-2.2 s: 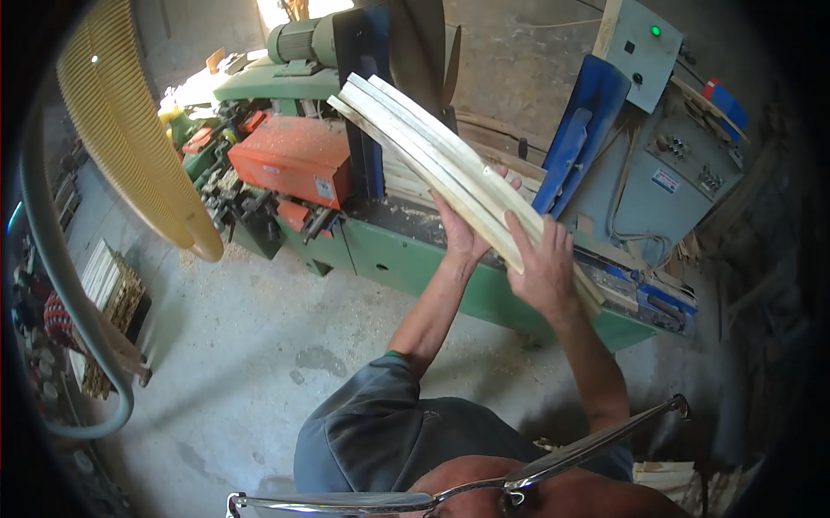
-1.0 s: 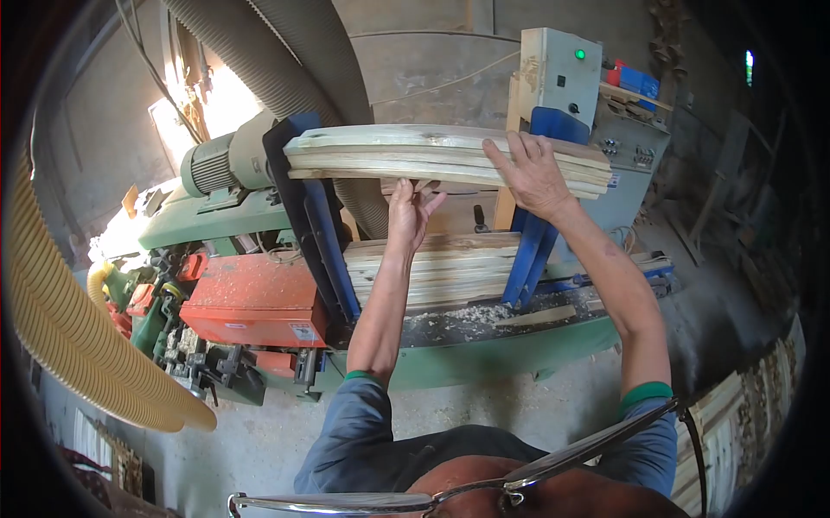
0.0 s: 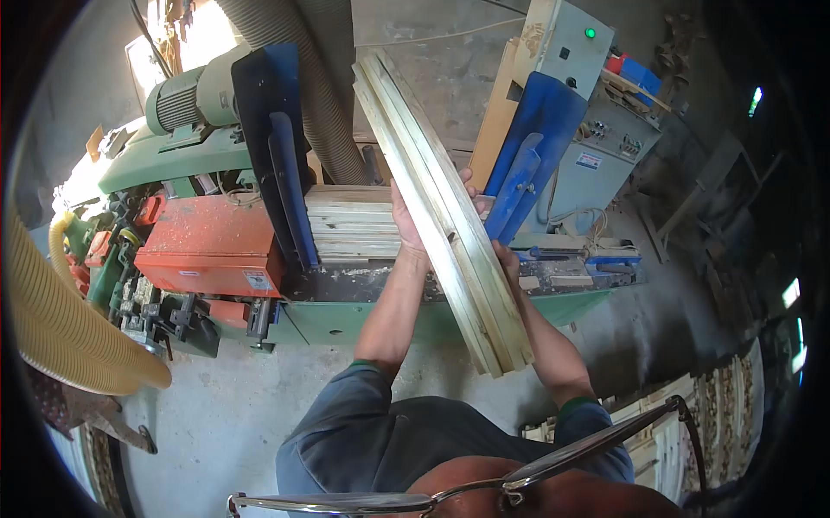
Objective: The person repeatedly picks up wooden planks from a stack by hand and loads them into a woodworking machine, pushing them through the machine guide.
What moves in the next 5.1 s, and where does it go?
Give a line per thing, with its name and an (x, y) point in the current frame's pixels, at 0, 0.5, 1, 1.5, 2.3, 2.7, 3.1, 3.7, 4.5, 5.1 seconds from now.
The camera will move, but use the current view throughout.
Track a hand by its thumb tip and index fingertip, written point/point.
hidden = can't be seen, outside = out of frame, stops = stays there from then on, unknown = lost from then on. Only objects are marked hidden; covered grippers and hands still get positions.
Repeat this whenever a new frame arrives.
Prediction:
bundle of pale wooden planks: (441, 214) (428, 90) (466, 47) (434, 84) (409, 182) (402, 186) (402, 186) (402, 186) hidden hidden
left hand: (387, 180)/(452, 159) (435, 96)/(444, 82) (476, 72)/(487, 9) (430, 97)/(456, 60) (414, 205)/(416, 169) (418, 195)/(413, 166) (410, 186)/(412, 166) (511, 401)/(502, 392) (605, 430)/(606, 420) (624, 449)/(632, 433)
right hand: (496, 241)/(466, 244) (535, 248)/(511, 234) (528, 323)/(518, 312) (526, 377)/(519, 370) (512, 404)/(506, 403) (493, 408)/(489, 410) (489, 433)/(489, 431) (515, 504)/(516, 502) (561, 508)/(554, 511) (643, 456)/(639, 457)

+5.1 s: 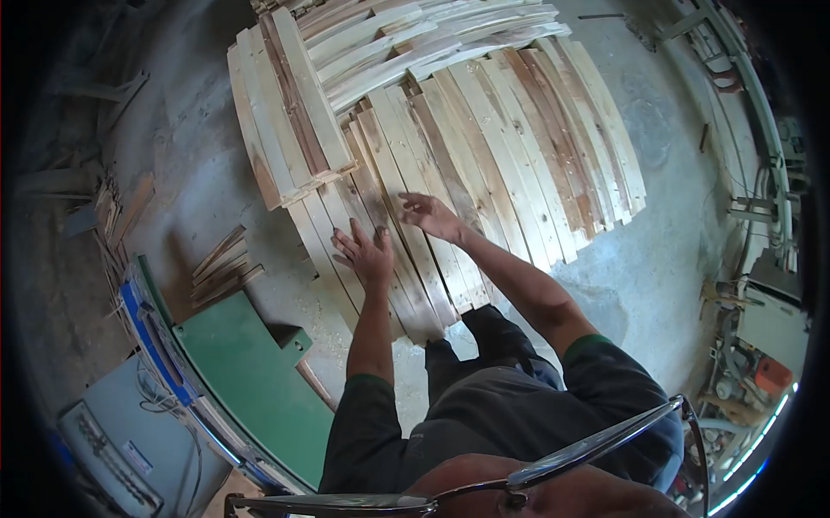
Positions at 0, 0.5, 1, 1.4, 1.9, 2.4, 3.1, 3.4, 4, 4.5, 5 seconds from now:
bundle of pale and brown wooden planks: (311, 93) (310, 89) (324, 85) (397, 165) (340, 439) outside outside outside outside outside outside
left hand: (386, 233)/(351, 221) (387, 230)/(351, 220) (385, 230)/(350, 220) (384, 231)/(347, 222) (326, 445)/(322, 410) outside outside outside outside outside outside
right hand: (399, 217)/(401, 196) (308, 110)/(328, 98) (335, 93)/(325, 92) (450, 186)/(423, 203) (437, 439)/(394, 423) outside outside outside outside outside outside

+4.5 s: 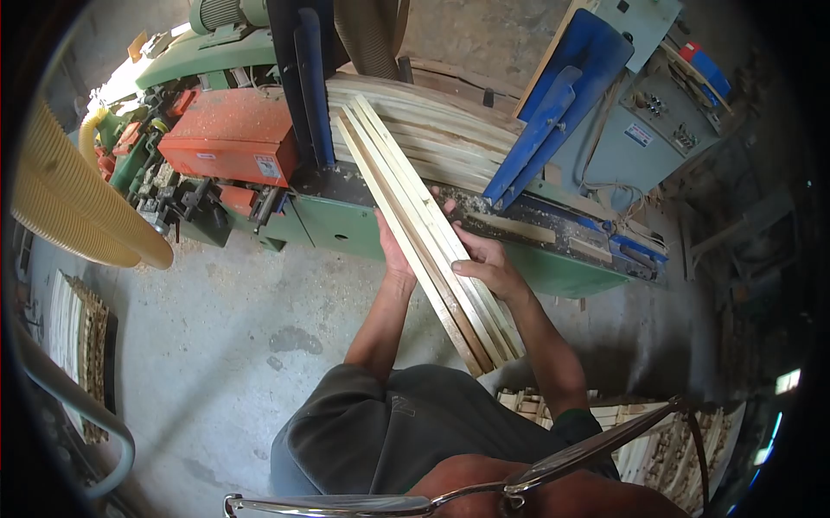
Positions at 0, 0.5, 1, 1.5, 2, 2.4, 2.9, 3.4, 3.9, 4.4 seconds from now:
bundle of pale and brown wooden planks: (428, 233) (433, 223) (408, 143) outside (501, 0) (487, 0) (457, 10) (459, 29) (431, 95) (432, 95)
thin pair of pale wooden planks: hidden hidden (611, 191) (679, 246) (644, 331) (639, 338) (642, 331) (627, 340) (621, 343) (618, 280)
left hand: (374, 207)/(422, 183) (375, 198)/(426, 176) (406, 125)/(429, 136) outside outside outside (446, 4)/outside (451, 29)/(465, 14) (439, 106)/(447, 79) (457, 108)/(450, 77)
right hand: (457, 265)/(448, 227) (455, 259)/(453, 214) (581, 272)/(611, 240) (599, 337)/(637, 319) (589, 364)/(623, 359) (591, 368)/(625, 363) (582, 374)/(611, 370) (569, 375)/(604, 369) (566, 372)/(601, 366) (552, 356)/(590, 333)

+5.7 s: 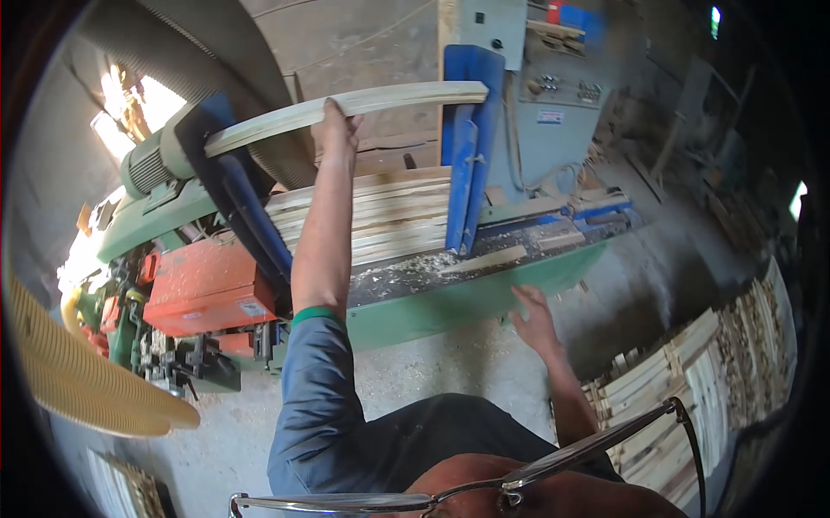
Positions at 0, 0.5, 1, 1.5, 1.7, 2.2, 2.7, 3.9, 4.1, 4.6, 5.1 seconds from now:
thin pair of pale wooden planks: (344, 105) (358, 179) (358, 179) (358, 179) (358, 179) (358, 179) (358, 179) (358, 179) (358, 179) (357, 181) (364, 160)
left hand: (330, 99)/(333, 101) (389, 194)/(389, 202) (373, 190)/(362, 165) (368, 186)/(362, 166) (366, 185)/(359, 166) (376, 211)/(361, 186) (433, 438)/(423, 428) (387, 296)/(381, 281) (350, 217)/(345, 197) (343, 187)/(334, 175) (338, 168)/(328, 155)
right hand: (513, 314)/(516, 288) (521, 381)/(528, 361) (504, 408)/(509, 390) (491, 423)/(499, 408) (491, 428)/(500, 413) (502, 461)/(508, 451) (518, 486)/(518, 483) (515, 458)/(520, 450) (497, 404)/(504, 392) (384, 244)/(377, 223) (383, 188)/(372, 179)

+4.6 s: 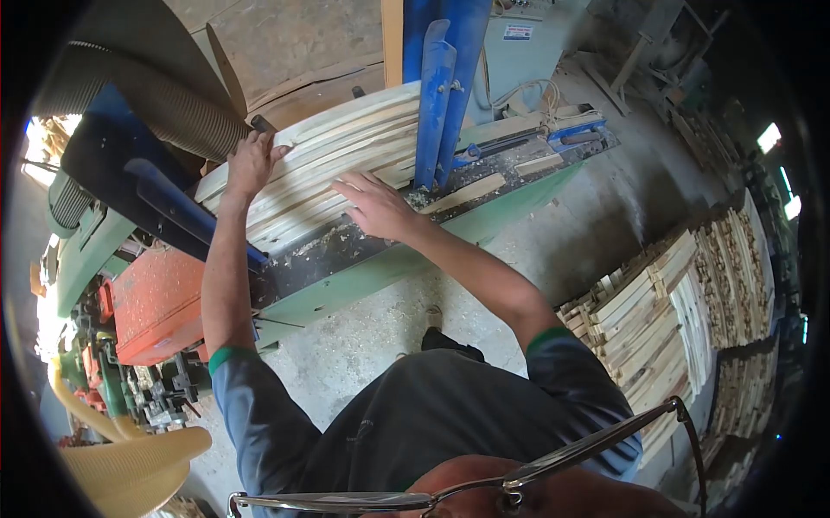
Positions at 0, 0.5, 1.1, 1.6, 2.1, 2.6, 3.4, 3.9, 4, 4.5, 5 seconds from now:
thin pair of pale wooden planks: (301, 133) (305, 106) (306, 119) (302, 142) (302, 142) (302, 142) (302, 142) (302, 142) (302, 142) hidden hidden
left hand: (285, 148)/(270, 134) (274, 127)/(258, 112) (278, 138)/(264, 125) (287, 160)/(271, 141) (289, 160)/(271, 141) (278, 145)/(261, 143) (287, 167)/(270, 145) (479, 356)/(465, 343) (484, 378)/(473, 367) (540, 369)/(533, 357) (622, 327)/(625, 315)
right hand: (352, 212)/(338, 187) (336, 137)/(320, 129) (312, 151)/(314, 118) (418, 289)/(413, 269) (493, 393)/(498, 390) (494, 384)/(494, 381) (498, 399)/(503, 390) (514, 417)/(519, 406) (518, 429)/(522, 421) (544, 464)/(546, 464) (600, 418)/(600, 419)

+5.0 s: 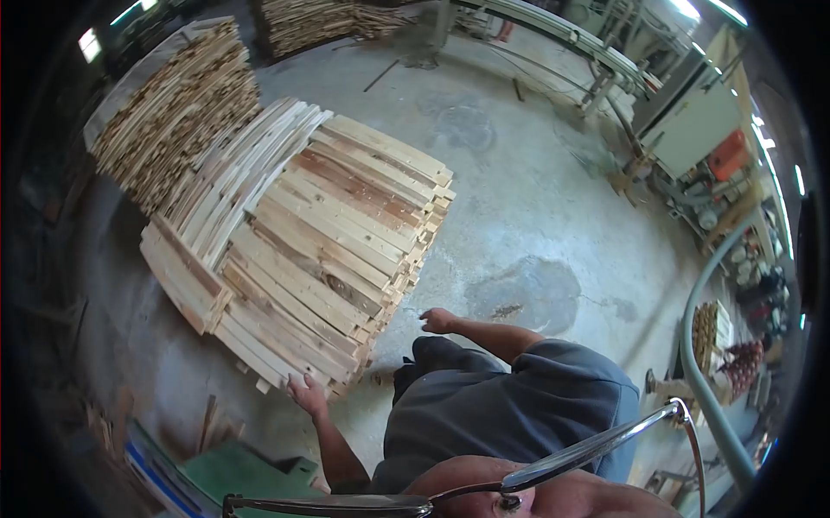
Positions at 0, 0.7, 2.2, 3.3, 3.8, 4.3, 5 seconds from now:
bundle of knotty wooden planks: (192, 256) (192, 256) (240, 246) outside outside outside hidden
left hand: (305, 376)/(288, 375) (268, 296)/(246, 302) (270, 300)/(248, 304) outside outside outside unknown
right hand: (422, 329)/(419, 319) (261, 277)/(258, 277) (267, 236)/(266, 254) (465, 510)/(470, 513) outside outside unknown

